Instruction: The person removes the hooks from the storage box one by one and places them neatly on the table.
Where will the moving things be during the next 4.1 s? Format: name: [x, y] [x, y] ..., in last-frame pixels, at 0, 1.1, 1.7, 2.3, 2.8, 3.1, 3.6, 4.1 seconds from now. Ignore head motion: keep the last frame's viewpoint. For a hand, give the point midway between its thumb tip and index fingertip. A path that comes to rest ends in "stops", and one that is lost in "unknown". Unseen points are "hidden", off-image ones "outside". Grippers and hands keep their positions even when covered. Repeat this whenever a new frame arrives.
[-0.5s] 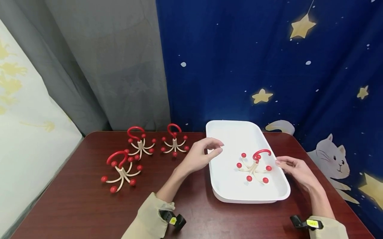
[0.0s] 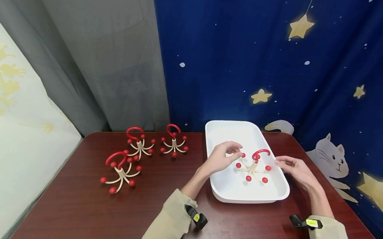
cream multi-prong hanger with red hook and red ball tips: [254, 167] [253, 164] [245, 153] [221, 149] [197, 148] [185, 151] [170, 157] hidden
left hand: [239, 152] [253, 153] [242, 143] [215, 139] [191, 139] [177, 142] [161, 149] unknown

